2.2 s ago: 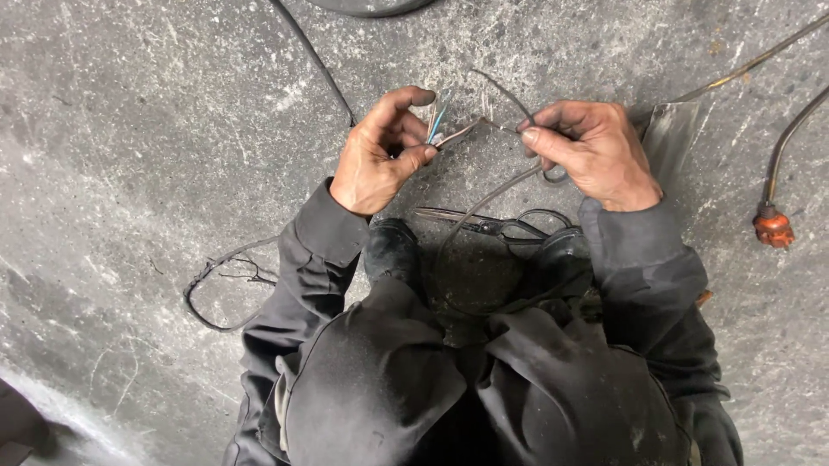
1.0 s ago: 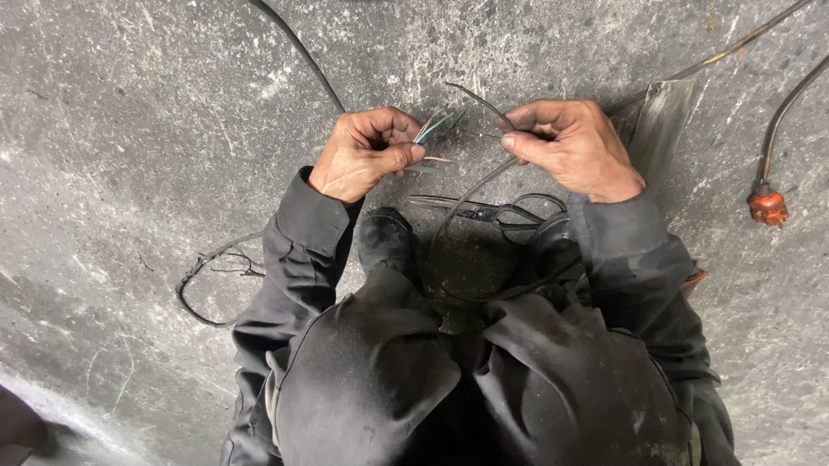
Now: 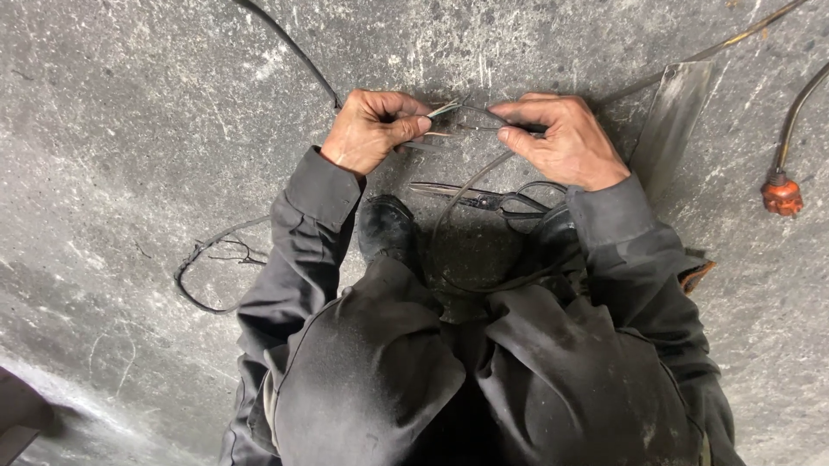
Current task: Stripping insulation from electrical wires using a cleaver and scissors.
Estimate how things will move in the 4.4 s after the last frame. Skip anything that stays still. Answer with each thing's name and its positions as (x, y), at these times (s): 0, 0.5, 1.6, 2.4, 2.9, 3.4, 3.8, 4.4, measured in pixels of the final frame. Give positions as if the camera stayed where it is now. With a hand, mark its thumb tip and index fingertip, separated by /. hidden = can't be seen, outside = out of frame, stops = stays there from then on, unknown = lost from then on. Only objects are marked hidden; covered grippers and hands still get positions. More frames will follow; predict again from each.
black cable with blue and pink inner wires: (329, 89) (333, 86) (320, 100) (312, 85) (350, 81) (368, 81) (367, 64) (379, 66)
gray-brown power cord with two dark wire ends: (503, 120) (507, 119) (696, 64) stops
large black metal scissors: (484, 199) (484, 199) (482, 203) (557, 177) (541, 192) (489, 167) stops
left hand: (425, 126)/(430, 116) (428, 128)/(432, 118) (400, 122)/(404, 108) (375, 119)/(378, 105) (428, 116)/(430, 104) (459, 123)/(455, 116) (452, 124)/(450, 115) (435, 130)/(422, 121)
right hand: (500, 136)/(492, 115) (504, 134)/(499, 114) (513, 221)/(502, 192) (589, 201)/(591, 147) (547, 239)/(529, 176) (497, 209)/(482, 158) (488, 202)/(488, 162) (480, 209)/(490, 154)

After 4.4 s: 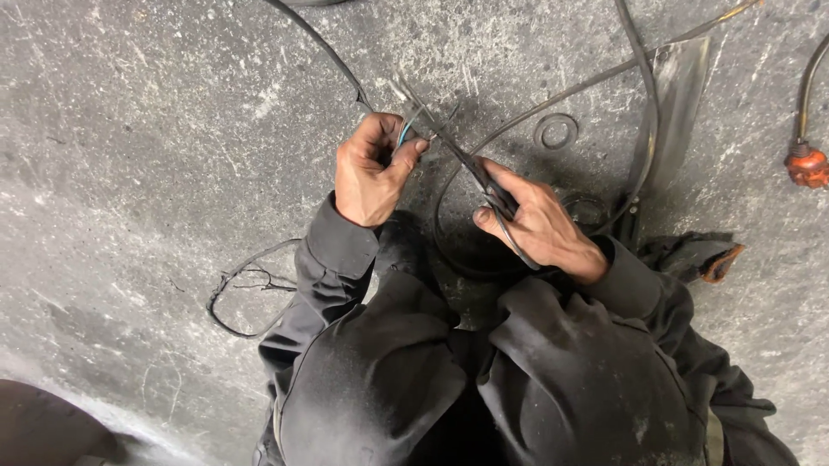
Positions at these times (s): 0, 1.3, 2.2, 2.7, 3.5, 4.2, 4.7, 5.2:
black cable with blue and pink inner wires: (359, 92) (360, 103) (344, 79) (353, 90) (377, 98) (357, 124) (340, 141) (370, 142)
large black metal scissors: (477, 172) (477, 171) (440, 116) stops
steel cleaver: (677, 104) (677, 104) (684, 112) (545, 234) (479, 214) (452, 215) (448, 214) (454, 197)
left hand: (421, 144)/(408, 137) (417, 142)/(424, 117) (426, 136)/(411, 122) (442, 141)/(432, 121) (460, 174)/(447, 154) (423, 153)/(428, 146) (416, 148)/(424, 146) (444, 171)/(451, 147)
right hand: (475, 217)/(481, 160) (489, 220)/(506, 171) (668, 125)/(674, 120) (562, 222)/(551, 190) (481, 199)/(469, 159) (456, 204)/(439, 131) (449, 200)/(436, 159) (463, 170)/(463, 141)

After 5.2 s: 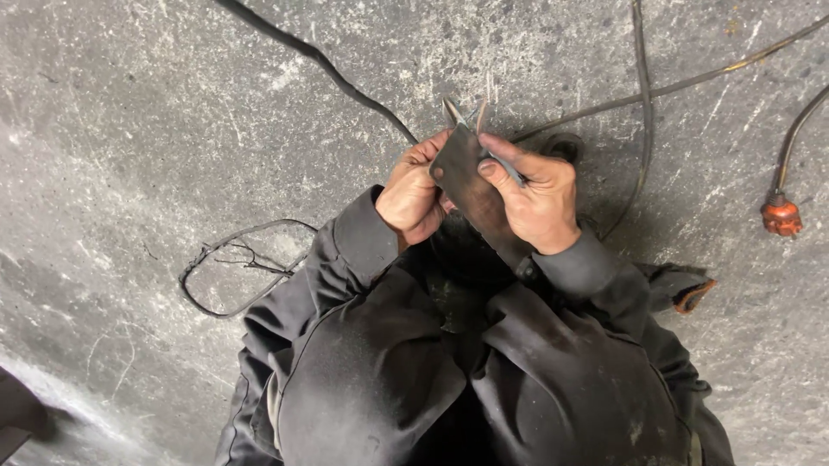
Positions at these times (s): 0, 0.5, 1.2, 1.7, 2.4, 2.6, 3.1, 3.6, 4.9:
black cable with blue and pink inner wires: (398, 124) (405, 158) (408, 104) (429, 107) (422, 118) (419, 125) (429, 128) (405, 112) (405, 115)
steel cleaver: (475, 188) (707, 149) (637, 215) (528, 207) (511, 191) (512, 187) (530, 164) (500, 197) (521, 184)
left hand: (465, 164)/(476, 142) (487, 189)/(484, 190) (489, 155)/(487, 148) (505, 164)/(515, 148) (495, 175)/(499, 158) (498, 176)/(503, 163) (493, 187)/(500, 183) (477, 165)/(490, 151) (480, 156)/(488, 156)
right hand: (484, 166)/(488, 138) (757, 95)/(759, 82) (651, 186)/(596, 167) (538, 203)/(536, 128) (517, 188)/(510, 171) (520, 182)/(526, 161) (570, 153)/(575, 149) (503, 187)/(495, 169) (551, 167)/(550, 135)

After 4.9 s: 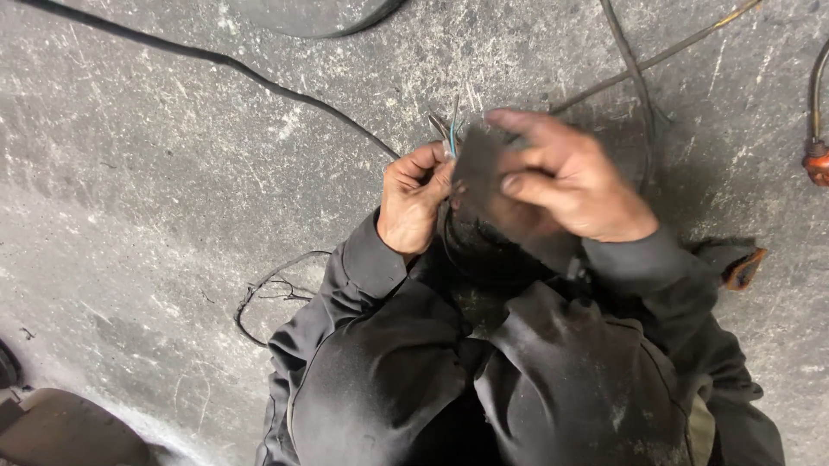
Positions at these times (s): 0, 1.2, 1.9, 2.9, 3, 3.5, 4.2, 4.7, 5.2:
black cable with blue and pink inner wires: (381, 144) (386, 144) (391, 151) (359, 146) (362, 146) (370, 141) (383, 143) (398, 151) (392, 143)
steel cleaver: (499, 188) (472, 204) (641, 111) (567, 178) (558, 185) (479, 215) (479, 206) (523, 172) (483, 206)
left hand: (459, 167)/(468, 165) (435, 188)/(459, 165) (469, 174)/(461, 183) (444, 158)/(448, 144) (444, 160)/(447, 143) (445, 164)/(453, 155) (467, 187)/(468, 172) (476, 186)/(481, 174) (476, 190)/(471, 178)
right hand: (522, 166)/(513, 136) (470, 191)/(460, 161) (666, 56)/(657, 54) (573, 156)/(552, 99) (563, 166)/(539, 113) (476, 207)/(469, 164) (479, 190)/(470, 153) (527, 155)/(523, 110) (481, 189)/(468, 158)

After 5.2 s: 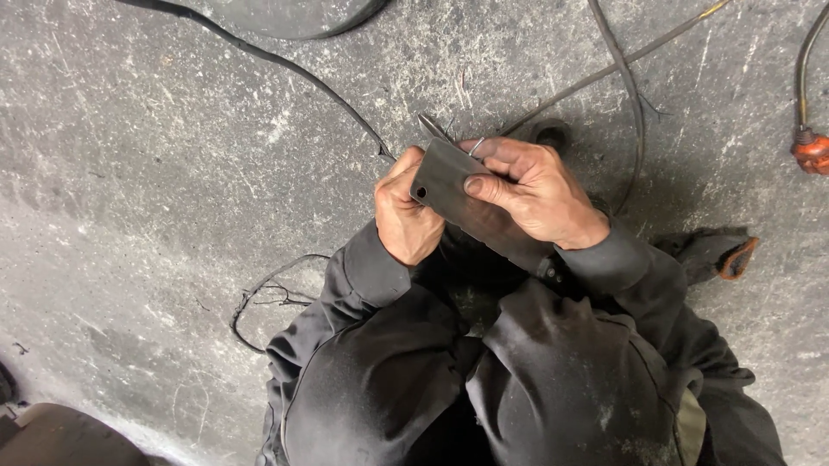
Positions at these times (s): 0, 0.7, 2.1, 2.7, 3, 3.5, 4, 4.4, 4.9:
black cable with blue and pink inner wires: (377, 140) (383, 155) (352, 140) (367, 139) (369, 136) (331, 136) (327, 116) (335, 110) (332, 127)
gray-brown power cord with two dark wire ends: (622, 65) (622, 65) (622, 65) (622, 65) (622, 65) (622, 65) (622, 65) outside (292, 175)
steel cleaver: (471, 201) (622, 103) (487, 183) (468, 183) (493, 156) (706, 151) (690, 153) stops
left hand: (464, 184)/(458, 173) (466, 188)/(469, 181) (448, 156)/(439, 144) (467, 169)/(458, 153) (450, 162)/(450, 149) (403, 139)/(402, 129) (394, 140)/(393, 121) (404, 142)/(400, 124) (407, 171)/(403, 161)
right hand: (469, 184)/(456, 152) (613, 81)/(609, 82) (496, 159)/(487, 109) (471, 162)/(463, 144) (520, 125)/(521, 123) (722, 158)/(737, 151) outside (553, 22)/(551, 6) (462, 165)/(449, 128)

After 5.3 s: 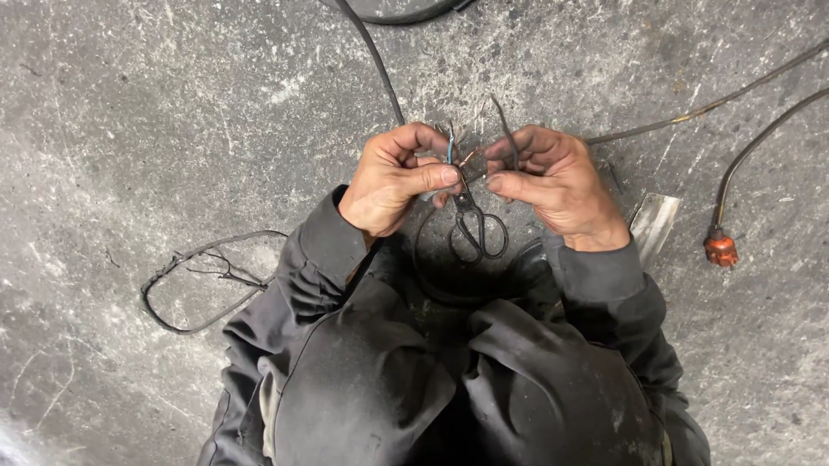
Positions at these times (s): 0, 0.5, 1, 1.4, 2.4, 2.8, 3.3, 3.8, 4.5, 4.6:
black cable with blue and pink inner wires: (394, 106) (379, 123) (388, 129) (374, 135) (377, 130) (386, 127) (389, 133) (378, 133) (346, 109) (349, 92)
gray-brown power cord with two dark wire ends: (513, 149) (511, 174) (509, 179) (512, 187) (505, 172) (508, 177) (509, 184) (508, 177) (533, 141) (533, 138)
left hand: (450, 173)/(448, 155) (454, 192)/(461, 181) (456, 199)/(466, 185) (451, 199)/(459, 191) (450, 173)/(458, 173) (454, 177)/(458, 164) (454, 189)/(455, 181) (451, 185)/(453, 179) (418, 162)/(421, 140) (424, 166)/(421, 117)
right hand: (497, 182)/(496, 156) (493, 199)/(483, 176) (487, 196)/(476, 178) (493, 199)/(483, 180) (510, 181)/(492, 164) (497, 186)/(485, 166) (491, 193)/(488, 176) (498, 182)/(503, 144) (516, 149)/(526, 138) (519, 148)/(527, 140)

